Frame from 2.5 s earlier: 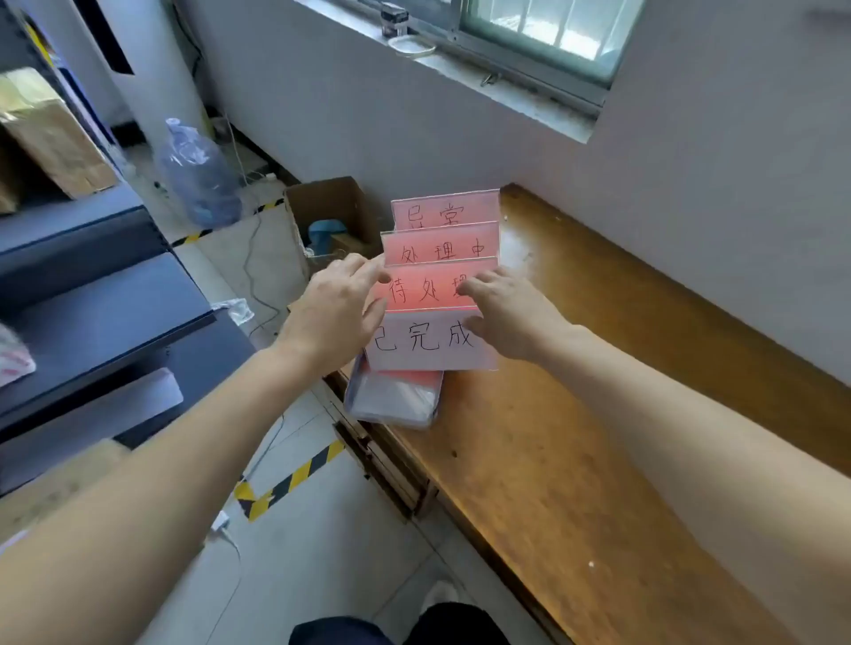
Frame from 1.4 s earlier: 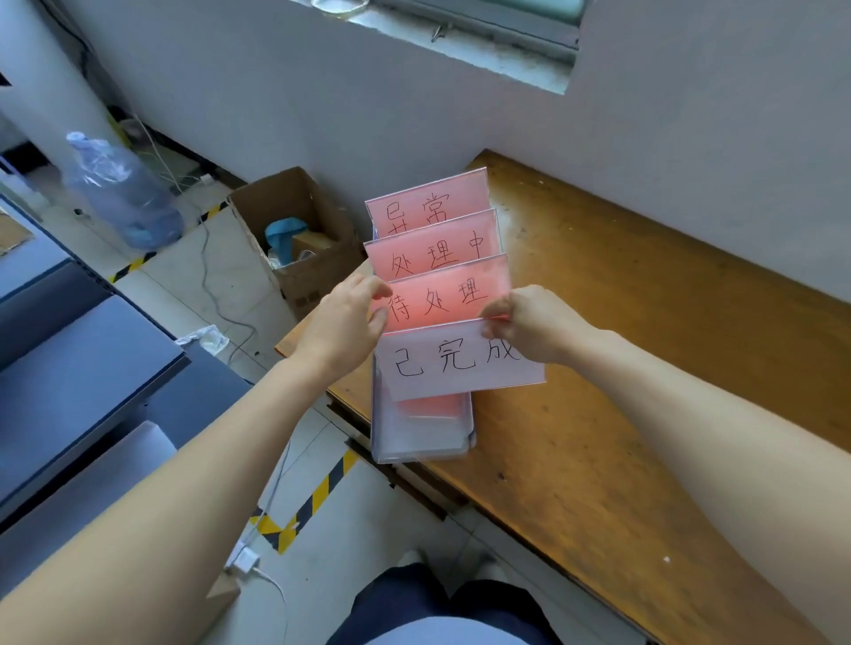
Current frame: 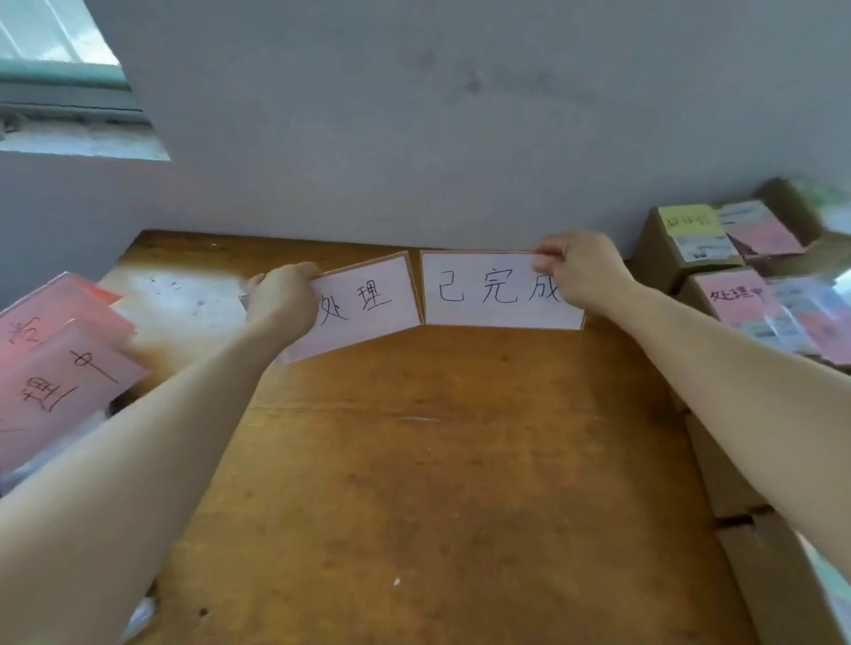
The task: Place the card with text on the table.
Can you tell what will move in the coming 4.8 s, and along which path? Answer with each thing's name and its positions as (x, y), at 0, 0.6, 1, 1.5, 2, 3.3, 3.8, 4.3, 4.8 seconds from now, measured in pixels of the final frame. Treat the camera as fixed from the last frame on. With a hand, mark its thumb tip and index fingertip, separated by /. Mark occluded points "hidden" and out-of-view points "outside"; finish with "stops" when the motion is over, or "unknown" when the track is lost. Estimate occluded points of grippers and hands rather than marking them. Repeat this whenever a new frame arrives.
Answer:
sign card reading 已完成: (503, 290) (559, 287) (562, 287) (561, 286) (570, 288) stops
sign card reading 待处理: (340, 306) (429, 281) (442, 271) stops
sign card reading 处理中: (56, 392) (56, 392) (56, 392) (56, 392) (56, 392) (56, 392) (89, 390) (121, 358) (253, 277)
sign card reading 异常: (53, 317) (53, 317) (53, 317) (53, 317) (53, 317) (53, 317) (53, 317) (62, 335) (80, 323)
left hand: (286, 291)/(319, 289) (404, 260)/(420, 255) (423, 253)/(433, 244) (424, 250)/(436, 237) (423, 178)/(434, 150) outside outside outside (8, 310)/(20, 303)
right hand: (537, 256)/(530, 256) (592, 256)/(586, 254) (596, 260)/(588, 256) (579, 257)/(573, 248) (527, 181)/(526, 160) outside (1, 370)/(3, 362) (84, 313)/(61, 317) (248, 242)/(238, 243)

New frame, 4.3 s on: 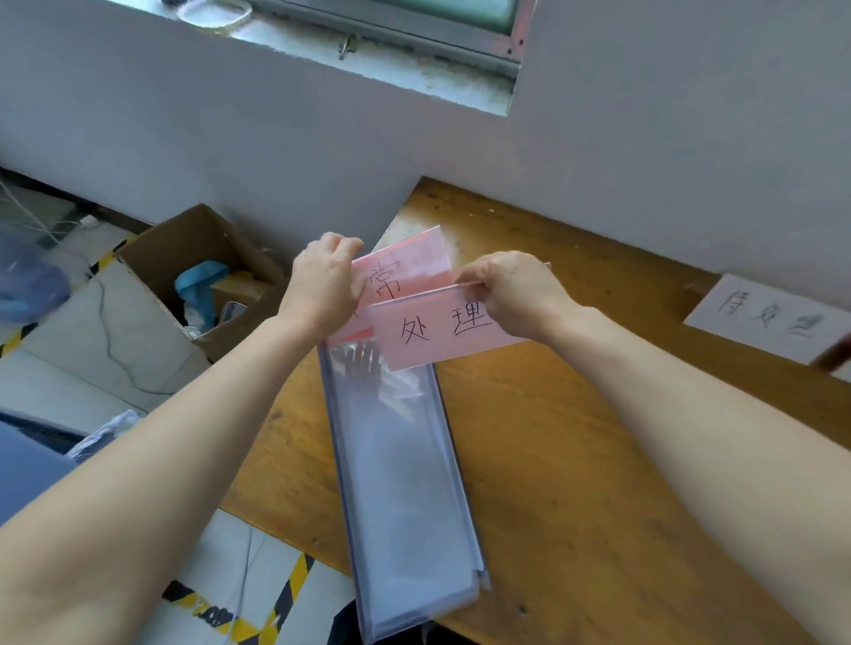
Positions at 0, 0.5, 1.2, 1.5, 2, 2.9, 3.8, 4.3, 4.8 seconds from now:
sign card reading 待处理: (769, 318) (769, 318) (769, 318) (769, 318) (769, 318) (769, 318) (778, 317) (793, 316) (779, 319)
sign card reading 处理中: (449, 323) (597, 279) (611, 261) (603, 267) (602, 264) (620, 259) (612, 262) (597, 259) (597, 259)
sign card reading 异常: (388, 279) (418, 273) (472, 227) (467, 227) (471, 225) (478, 232) stops
left hand: (360, 271)/(355, 241) (394, 255)/(397, 248) (468, 197)/(477, 193) (468, 198)/(473, 195) (471, 195)/(481, 189) (627, 233)/(645, 213) (618, 240)/(640, 241) (748, 264)/(766, 246) (750, 290)/(781, 281)
right hand: (482, 285)/(453, 280) (657, 252)/(636, 248) (649, 234)/(638, 232) (623, 240)/(616, 239) (624, 243)/(616, 240) (786, 269)/(784, 256) (791, 299)/(772, 287) outside outside

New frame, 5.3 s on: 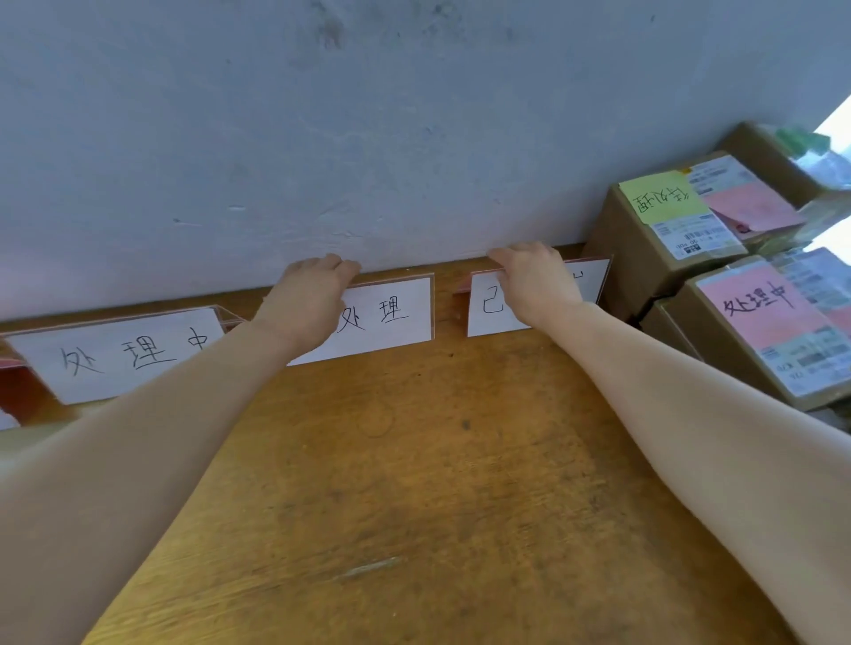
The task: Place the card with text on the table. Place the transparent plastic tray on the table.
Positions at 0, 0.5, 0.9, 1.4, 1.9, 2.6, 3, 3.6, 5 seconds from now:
sign card reading 异常: (11, 399) (11, 399) (11, 399) (11, 399) (11, 399) outside outside outside outside
left hand: (334, 292)/(355, 257) (200, 230)/(212, 156) unknown
right hand: (511, 269)/(493, 246) (362, 213)/(371, 132) unknown

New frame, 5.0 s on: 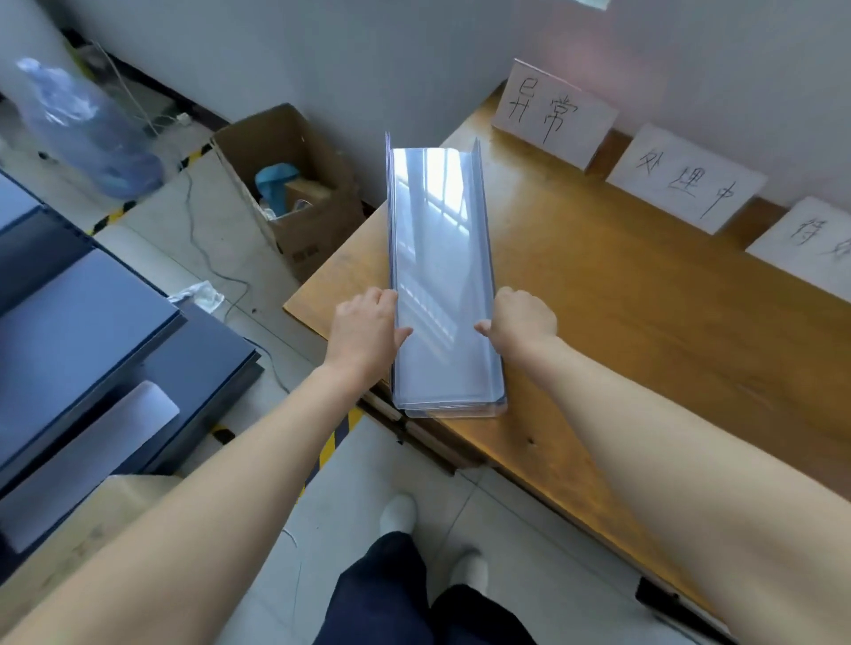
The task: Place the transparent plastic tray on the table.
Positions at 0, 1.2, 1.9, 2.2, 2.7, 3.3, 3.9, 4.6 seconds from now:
frosted white plastic tray: (445, 277) (490, 284) (528, 283) (580, 289) (737, 322) outside outside outside
clear plastic tray: (433, 277) (407, 274) (434, 267) (478, 273) (629, 296) outside outside outside
left hand: (412, 319)/(395, 290) (347, 306)/(350, 295) (392, 283)/(367, 258) (427, 285)/(405, 262) (557, 302)/(538, 268) (805, 436)/(797, 414) (850, 509)/(842, 489) outside
right hand: (477, 320)/(504, 313) (525, 294)/(524, 281) (585, 276)/(567, 282) (671, 299)/(649, 296) outside outside outside outside

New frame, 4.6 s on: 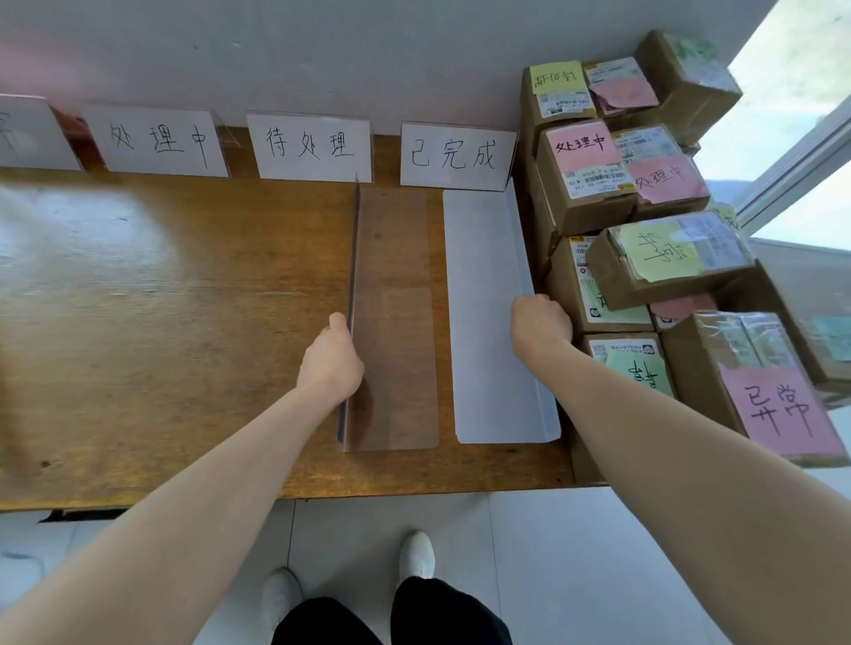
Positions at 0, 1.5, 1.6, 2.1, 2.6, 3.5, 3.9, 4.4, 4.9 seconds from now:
frosted white plastic tray: (495, 313) (489, 281) stops
clear plastic tray: (392, 317) (408, 316) (407, 317) (328, 297) stops
left hand: (344, 355)/(346, 328) (357, 354)/(363, 324) (356, 354)/(362, 323) (300, 225)/(282, 178) outside outside outside outside outside
right hand: (536, 322)/(529, 315) (491, 266)/(480, 252) (486, 258)/(476, 242) (396, 179)/(390, 149) outside outside outside outside outside

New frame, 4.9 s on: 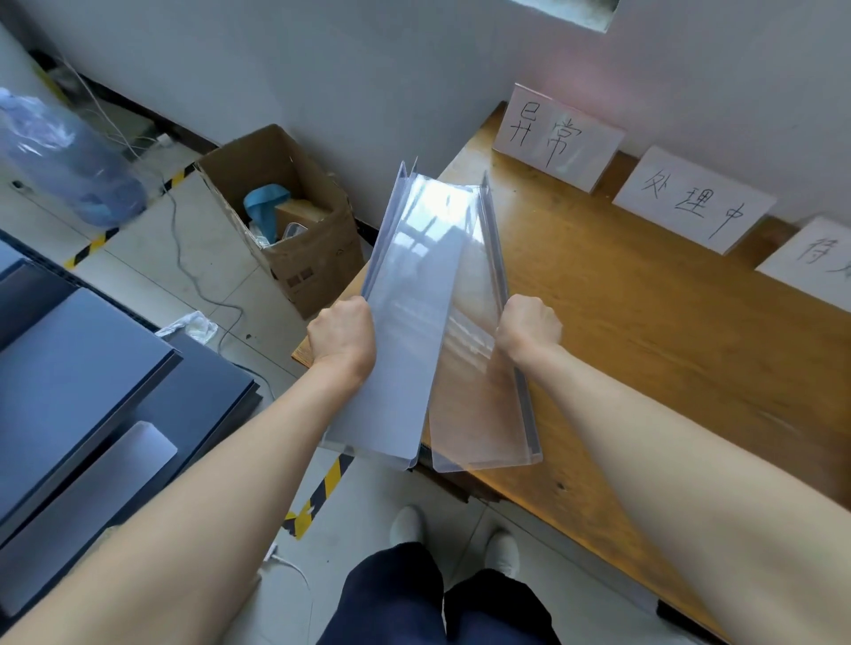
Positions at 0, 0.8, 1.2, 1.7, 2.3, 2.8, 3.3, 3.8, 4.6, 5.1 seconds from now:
clear plastic tray: (479, 332) (559, 328) (673, 357) outside outside outside outside stops
clear plastic tray: (403, 317) (412, 299) (545, 295) (693, 399) (743, 434) (757, 428) (768, 434) (760, 431) (774, 441) (796, 453)
left hand: (337, 320)/(350, 315) (359, 269)/(357, 262) (491, 264)/(489, 270) (660, 347)/(650, 353) (682, 402)/(679, 406) (697, 402)/(691, 400) (704, 412)/(702, 405) (681, 402)/(686, 405) (706, 409)/(697, 413) (811, 365)/(782, 339)
right hand: (519, 327)/(509, 326) (572, 280)/(567, 272) (729, 324)/(710, 310) outside outside outside outside outside outside outside

